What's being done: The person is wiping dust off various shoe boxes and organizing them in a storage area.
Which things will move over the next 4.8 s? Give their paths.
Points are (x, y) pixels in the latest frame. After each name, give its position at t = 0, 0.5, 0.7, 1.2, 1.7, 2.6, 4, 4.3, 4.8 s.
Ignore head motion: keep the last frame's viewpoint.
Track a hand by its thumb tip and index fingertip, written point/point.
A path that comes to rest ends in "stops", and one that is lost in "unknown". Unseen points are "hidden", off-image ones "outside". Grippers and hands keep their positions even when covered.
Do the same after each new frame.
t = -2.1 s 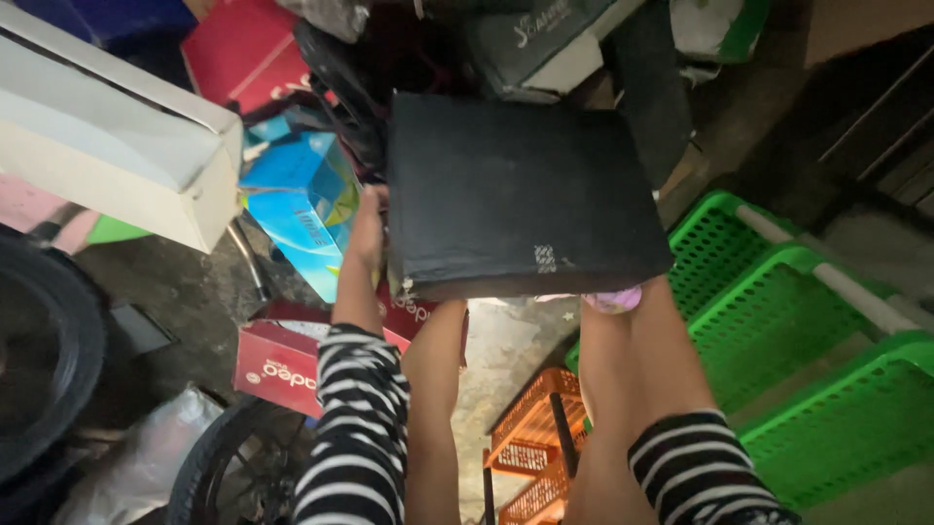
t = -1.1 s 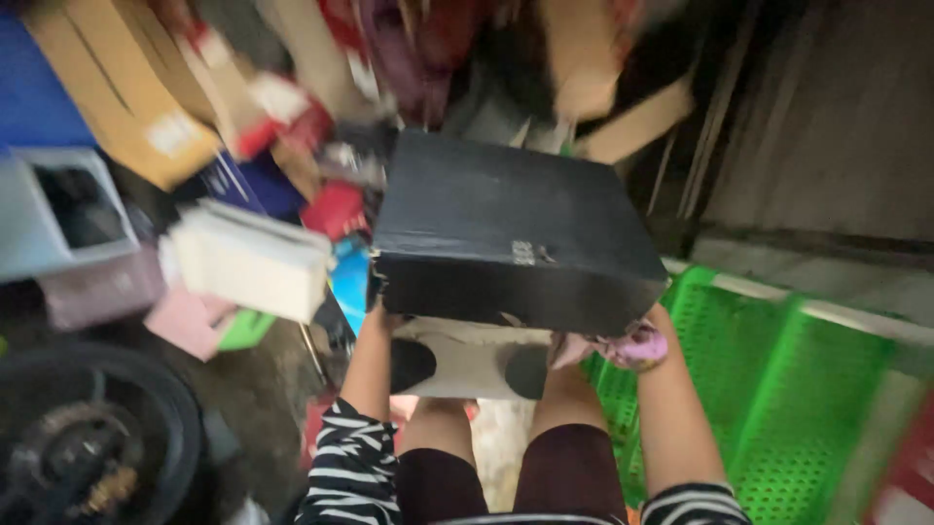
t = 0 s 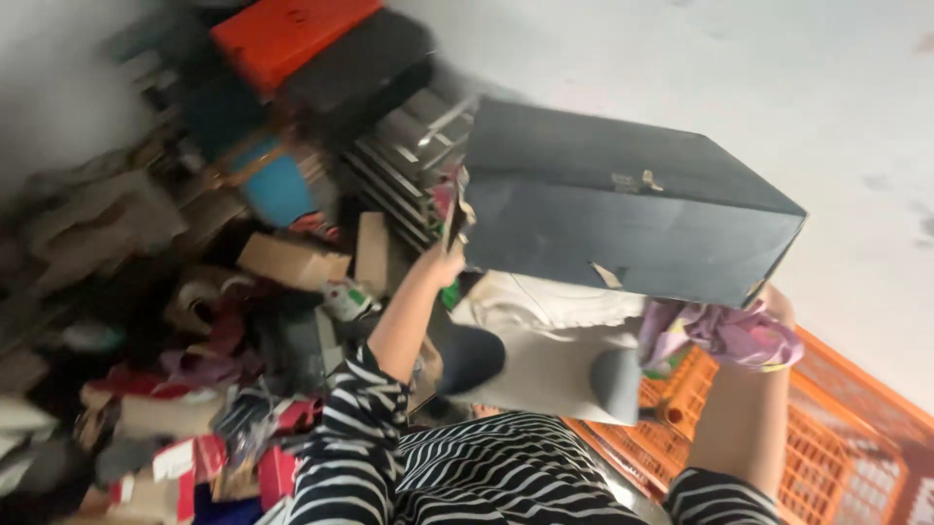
black shoe box: (613, 241) (603, 269) (593, 269) (576, 290) (616, 294) (616, 294) (616, 294) (612, 262) (614, 232)
pink cloth: (718, 332) (709, 297) (691, 281) (668, 279) (771, 222) (542, 258) (515, 287) (752, 263) (656, 350)
left hand: (468, 253)/(468, 248) (501, 307)/(503, 306) (510, 321)/(506, 319) (518, 348)/(518, 354) (538, 251)/(532, 218) (533, 272)/(522, 254) (523, 299)/(535, 310) (549, 259)/(525, 270) (539, 230)/(565, 255)
right hand: (687, 305)/(636, 288) (692, 297)/(668, 296) (690, 251)/(675, 261) (663, 213)/(667, 234) (823, 165)/(821, 187) (566, 307)/(565, 274) (566, 280)/(563, 271) (748, 290)/(751, 282) (647, 347)/(639, 342)

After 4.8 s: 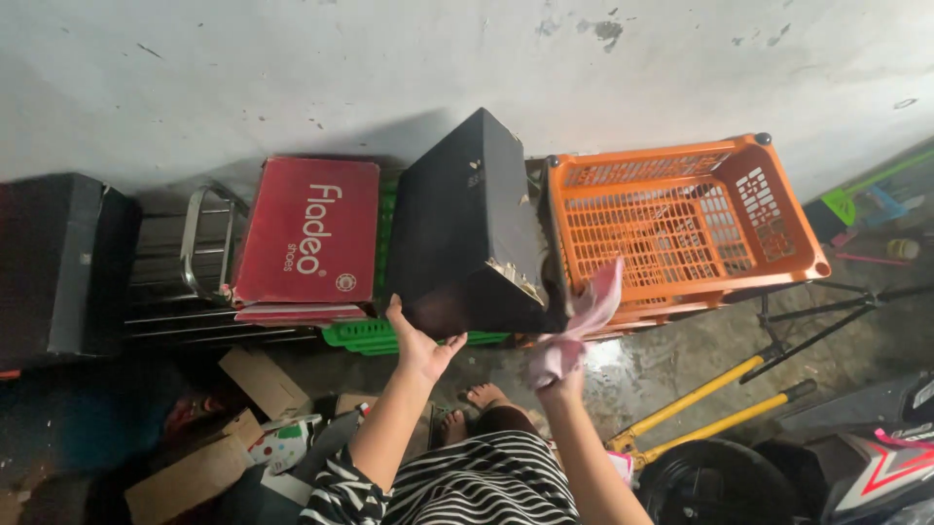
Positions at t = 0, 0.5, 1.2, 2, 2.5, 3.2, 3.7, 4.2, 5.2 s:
black shoe box: (470, 233) (476, 225) (502, 232) (462, 263) (528, 268) (537, 258) (528, 274) (507, 274) (486, 307)
pink cloth: (576, 328) (549, 351) (553, 339) (562, 277) (711, 362) (689, 370) (658, 368) (628, 293) (534, 319)
left hand: (392, 297)/(437, 295) (380, 309)/(442, 298) (451, 291)/(419, 282) (389, 284)/(427, 277) (437, 265)/(425, 262) (492, 336)/(481, 301) (568, 398)/(555, 316) (475, 361)/(480, 331) (439, 274)/(435, 269)
right hand: (567, 331)/(557, 329) (578, 315)/(544, 323) (584, 305)/(577, 299) (554, 340)/(558, 311) (759, 337)/(753, 328) (742, 344)/(728, 346) (703, 329)/(704, 312) (582, 341)/(600, 321) (564, 343)/(563, 328)

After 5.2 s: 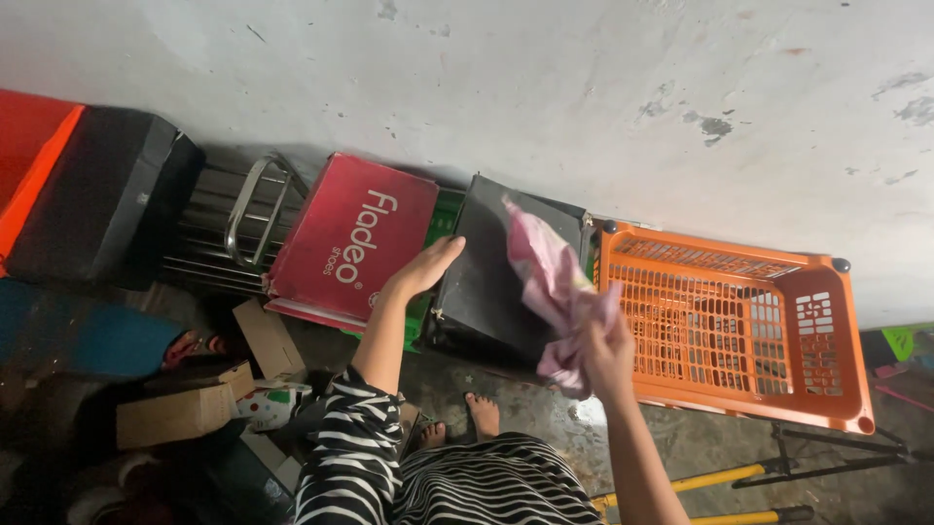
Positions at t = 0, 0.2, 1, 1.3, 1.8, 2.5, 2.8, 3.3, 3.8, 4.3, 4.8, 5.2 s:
black shoe box: (508, 277) (522, 272) (539, 291) (537, 287) (530, 257) (569, 253) (557, 247) (560, 262) (568, 251) (563, 267) (568, 264) (575, 261)
pink cloth: (558, 292) (602, 295) (600, 305) (606, 307) (587, 376) (571, 405) (571, 398) (596, 402) (584, 395) (575, 396) stops
left hand: (463, 241)/(459, 236) (494, 231)/(484, 221) (502, 252)/(491, 240) (492, 305)/(468, 262) (487, 279)/(459, 238) (508, 287)/(495, 284) (508, 285)/(464, 255) (503, 287)/(479, 275) (545, 290)/(518, 284) (525, 292)/(509, 303) (545, 329)/(514, 276) (570, 368)/(517, 292)
right hand: (587, 317)/(587, 303) (623, 307)/(621, 295) (598, 314)/(608, 313) (623, 332)/(630, 301) (563, 391)/(567, 370) (540, 380)/(557, 348) (545, 374)/(562, 369) (556, 374)/(586, 361) (553, 367)/(576, 354) (558, 364)/(577, 348) (562, 378)/(566, 355) (571, 374)/(583, 364)

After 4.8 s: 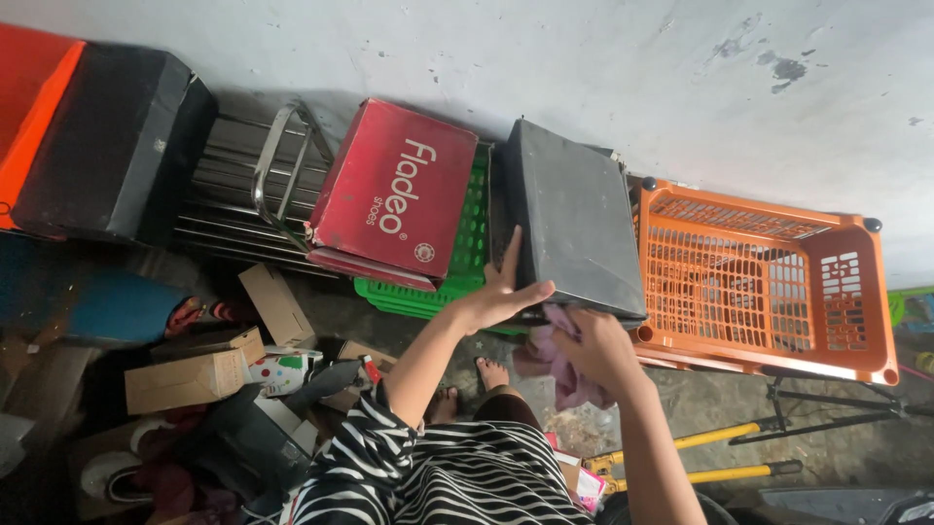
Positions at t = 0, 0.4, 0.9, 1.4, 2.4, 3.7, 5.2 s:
black shoe box: (569, 222) (575, 220) (578, 224) (579, 231) (554, 247) (548, 240) (556, 223)
pink cloth: (562, 362) (564, 356) (569, 344) (565, 343) (575, 194) (507, 162) (622, 265)
left hand: (547, 286)/(510, 234) (563, 325)/(510, 251) (546, 306)/(499, 250) (524, 278)/(491, 249) (492, 278)/(469, 248) (474, 263)/(459, 240) (490, 252)/(482, 232)
right hand: (557, 335)/(561, 312) (567, 331)/(577, 321) (572, 319)/(570, 287) (555, 321)/(555, 288) (553, 212)/(567, 185) (509, 204)/(503, 169) (638, 246)/(637, 237)

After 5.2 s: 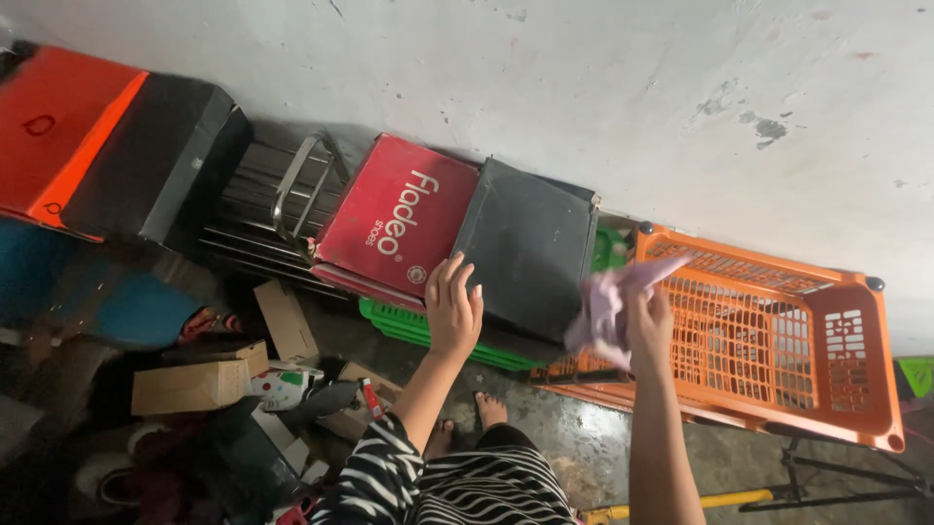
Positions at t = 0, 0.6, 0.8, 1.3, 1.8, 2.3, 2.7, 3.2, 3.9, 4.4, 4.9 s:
black shoe box: (525, 255) (533, 244) (530, 248) (514, 271) (509, 259) (521, 251) (545, 299) (545, 299) (545, 299) (545, 299) (523, 347)
pink cloth: (610, 306) (526, 272) (593, 287) (519, 222) (546, 205) (598, 329) (597, 347) (566, 356) (502, 361) (516, 298) (478, 352)
left hand: (476, 285)/(468, 265) (475, 289)/(476, 271) (472, 290)/(478, 274) (482, 282)/(457, 248) (485, 279)/(449, 240) (484, 265)/(466, 234) (530, 368)/(545, 361) (535, 375)/(544, 358) (476, 388)/(475, 373) (469, 349)/(464, 337) (437, 323)/(445, 310)
right hand: (626, 289)/(626, 280) (524, 315)/(527, 286) (585, 301)/(584, 288) (511, 260)/(508, 232) (526, 228)/(523, 211) (576, 349)/(567, 343) (619, 354)/(609, 349) (584, 359)/(572, 347) (518, 377)/(521, 366) (513, 341)/(531, 321) (466, 412)/(468, 379)

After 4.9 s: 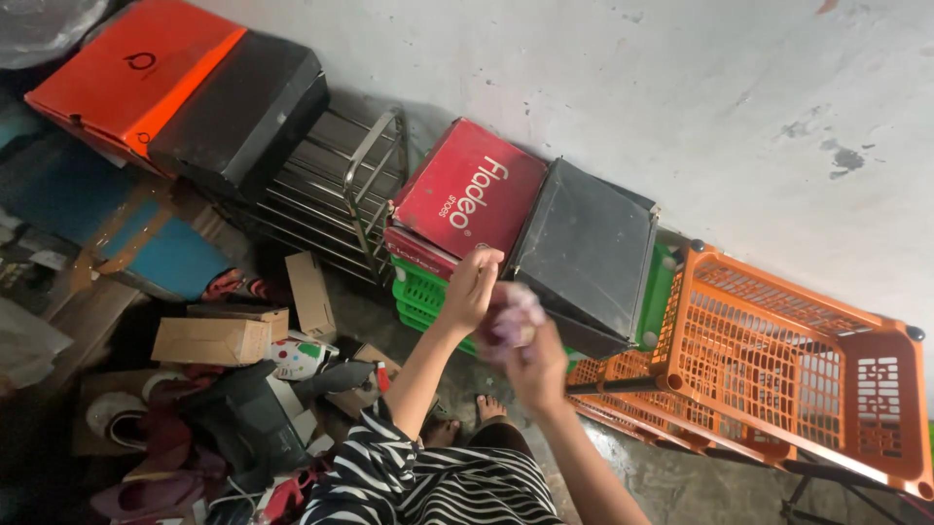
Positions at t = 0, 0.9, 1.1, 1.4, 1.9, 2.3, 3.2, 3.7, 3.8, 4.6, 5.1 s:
black shoe box: (587, 255) (586, 264) (587, 265) (583, 259) (566, 249) (562, 251) (574, 282) (216, 449) (165, 495) outside outside
pink cloth: (508, 321) (632, 348) (627, 357) (645, 334) (643, 279) (638, 307) (638, 307) (638, 307) (638, 307) hidden hidden
left hand: (492, 262)/(498, 255) (513, 279)/(488, 315) (516, 295)/(484, 322) (508, 293)/(490, 304) (466, 267)/(467, 284) (473, 261)/(468, 273) (427, 315)/(424, 264) (224, 471)/(275, 424) (201, 494)/(248, 447) (30, 449)/(104, 414) outside/(38, 326)
right hand: (509, 342)/(517, 310) (683, 300)/(662, 339) (647, 321)/(632, 354) (677, 315)/(667, 324) (624, 302)/(650, 296) (604, 297)/(579, 301) (621, 383)/(612, 336) (425, 392)/(413, 319) (390, 405)/(377, 333) (206, 394)/(215, 331) (200, 303)/(211, 258)

